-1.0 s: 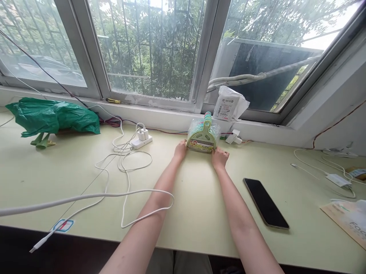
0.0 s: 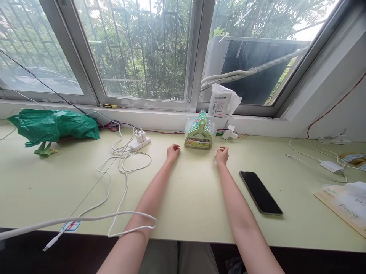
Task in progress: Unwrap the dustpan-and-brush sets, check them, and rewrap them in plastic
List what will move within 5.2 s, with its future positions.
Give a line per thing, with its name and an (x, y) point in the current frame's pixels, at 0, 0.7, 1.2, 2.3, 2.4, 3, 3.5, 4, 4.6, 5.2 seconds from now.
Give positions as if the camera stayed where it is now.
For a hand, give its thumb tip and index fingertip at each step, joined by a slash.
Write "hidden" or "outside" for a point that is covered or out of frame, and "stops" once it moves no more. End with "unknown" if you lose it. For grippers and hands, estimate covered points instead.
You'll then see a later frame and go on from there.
light green dustpan: (199, 137) (199, 137) (199, 137) (199, 137) (200, 138) (193, 140) (189, 149) (191, 155) (192, 151) (195, 154)
small green brush with grey bristles: (200, 135) (200, 135) (200, 135) (200, 135) (200, 137) (193, 139) (189, 148) (191, 153) (191, 150) (194, 153)
clear plastic wrapper: (199, 137) (199, 137) (199, 137) (199, 137) (200, 138) (193, 140) (189, 149) (191, 155) (192, 151) (194, 154)
yellow-green paper label: (198, 144) (198, 144) (198, 144) (198, 144) (199, 144) (192, 147) (188, 157) (189, 164) (193, 159) (199, 161)
left hand: (179, 150)/(180, 147) (181, 157)/(183, 156) (181, 158)/(183, 157) (181, 157)/(182, 156) (180, 157)/(182, 156) (177, 153)/(176, 151) (182, 152)/(179, 154) (185, 158)/(183, 158) (183, 154)/(183, 153) (181, 150)/(191, 156)
right hand: (220, 150)/(220, 147) (213, 160)/(207, 158) (211, 160)/(206, 159) (209, 149)/(214, 143) (209, 148)/(213, 143) (203, 151)/(204, 149) (201, 158)/(199, 155) (190, 169)/(188, 170) (200, 160)/(195, 166) (203, 158)/(207, 155)

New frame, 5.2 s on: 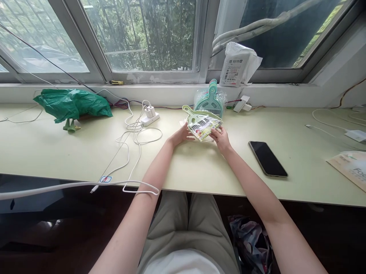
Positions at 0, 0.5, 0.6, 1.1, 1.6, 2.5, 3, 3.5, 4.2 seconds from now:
light green dustpan: (202, 125) (205, 125) (205, 125) (201, 129) (197, 135) (206, 129) (203, 130) (198, 131) (200, 136)
small green brush with grey bristles: (202, 124) (204, 124) (205, 125) (200, 128) (196, 134) (204, 128) (201, 129) (196, 133) (198, 138)
clear plastic wrapper: (202, 126) (204, 126) (203, 127) (199, 130) (191, 133) (147, 119) (158, 133) stops
yellow-green paper label: (207, 131) (209, 130) (209, 131) (207, 135) (202, 138) (210, 133) (206, 133) (210, 134) (236, 134)
left hand: (189, 121)/(198, 128) (190, 122)/(192, 128) (187, 122)/(190, 126) (173, 119)/(178, 118) (182, 121)/(182, 123) (165, 123)/(170, 116) (189, 126)/(189, 129) (185, 124)/(186, 128) (189, 127)/(189, 132)
right hand: (211, 129)/(215, 126) (212, 130)/(216, 126) (212, 130)/(215, 126) (209, 132)/(211, 127) (206, 135)/(206, 130) (214, 132)/(216, 128) (211, 133)/(211, 131) (216, 134)/(215, 138) (234, 129)/(228, 130)

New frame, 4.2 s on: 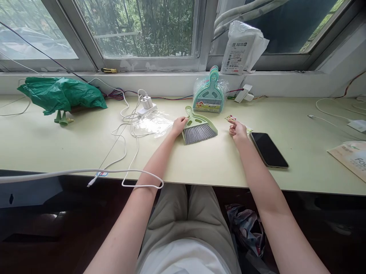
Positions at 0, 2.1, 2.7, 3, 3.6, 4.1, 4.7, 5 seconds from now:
small green brush with grey bristles: (197, 129) hidden (225, 135) (225, 136) (227, 136) (227, 136) (224, 136) (224, 138)
left hand: (187, 119)/(187, 124) (192, 123)/(192, 127) (188, 123)/(189, 125) (189, 121)/(189, 124) (177, 111)/(179, 118) (179, 112)/(180, 118) (184, 116)/(184, 120) (188, 124)/(187, 125)

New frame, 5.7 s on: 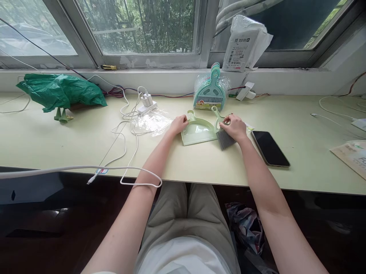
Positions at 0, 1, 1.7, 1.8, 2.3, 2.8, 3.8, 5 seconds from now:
light green dustpan: (198, 131) (216, 138) (216, 139) (216, 138) (216, 138) (216, 138) (216, 139) (200, 122)
small green brush with grey bristles: (223, 131) (215, 139) (215, 140) (215, 139) (215, 139) (215, 140) (215, 140) (199, 122)
left hand: (187, 123)/(186, 124) (196, 121)/(200, 118) (195, 126)/(198, 127) (195, 126)/(197, 127) (195, 126)/(197, 128) (196, 126)/(197, 128) (196, 125)/(198, 126) (191, 119)/(190, 117)
right hand: (221, 123)/(223, 124) (208, 130)/(211, 130) (207, 131)/(210, 131) (207, 131)/(210, 131) (207, 131)/(210, 131) (208, 132)/(210, 131) (208, 132)/(211, 131) (228, 121)/(231, 118)

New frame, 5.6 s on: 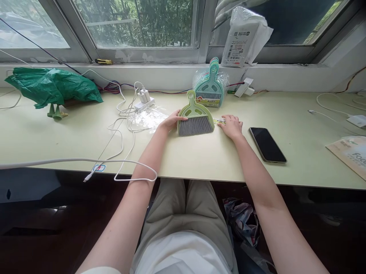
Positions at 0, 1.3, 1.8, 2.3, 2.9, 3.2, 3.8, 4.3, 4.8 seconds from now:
light green dustpan: (195, 118) (197, 121) (197, 120) (196, 120) (196, 119) (197, 118) (201, 110) stops
small green brush with grey bristles: (194, 119) (197, 122) (196, 120) (196, 120) (196, 119) (197, 118) (200, 110) stops
yellow-green paper label: (224, 121) (216, 104) (199, 124) (199, 123) (198, 125) (199, 123) (203, 117) stops
left hand: (188, 120)/(188, 113) (190, 121)/(190, 117) (192, 116)/(190, 117) (192, 123)/(192, 115) (192, 124)/(192, 113) (192, 123)/(191, 111) (195, 117)/(191, 103) (195, 116)/(193, 105) (194, 117)/(193, 106)
right hand: (219, 123)/(220, 118) (223, 108)/(222, 107) (203, 125)/(205, 121) (205, 123)/(210, 124) (205, 128)/(209, 128) (210, 122)/(216, 121) (205, 117)/(204, 117) stops

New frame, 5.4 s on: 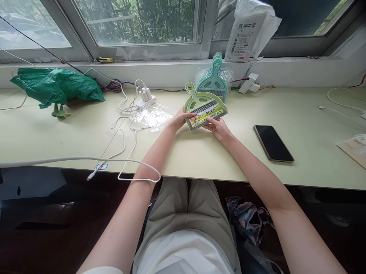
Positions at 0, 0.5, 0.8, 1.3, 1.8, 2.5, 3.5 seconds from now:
light green dustpan: (205, 108) (205, 108) (205, 108) (204, 109) (207, 107) (207, 109) (202, 118)
small green brush with grey bristles: (204, 108) (204, 108) (204, 108) (203, 109) (206, 107) (205, 109) (200, 118)
clear plastic wrapper: (153, 117) (153, 117) (153, 117) (153, 117) (153, 117) (172, 110) (173, 103)
yellow-green paper label: (206, 115) (206, 115) (206, 115) (206, 116) (208, 114) (209, 116) (206, 122)
left hand: (198, 114)/(196, 102) (198, 114)/(196, 103) (198, 115)/(196, 102) (197, 115)/(196, 104) (181, 105)/(182, 104) (182, 119)/(190, 119) (171, 110)/(179, 107)

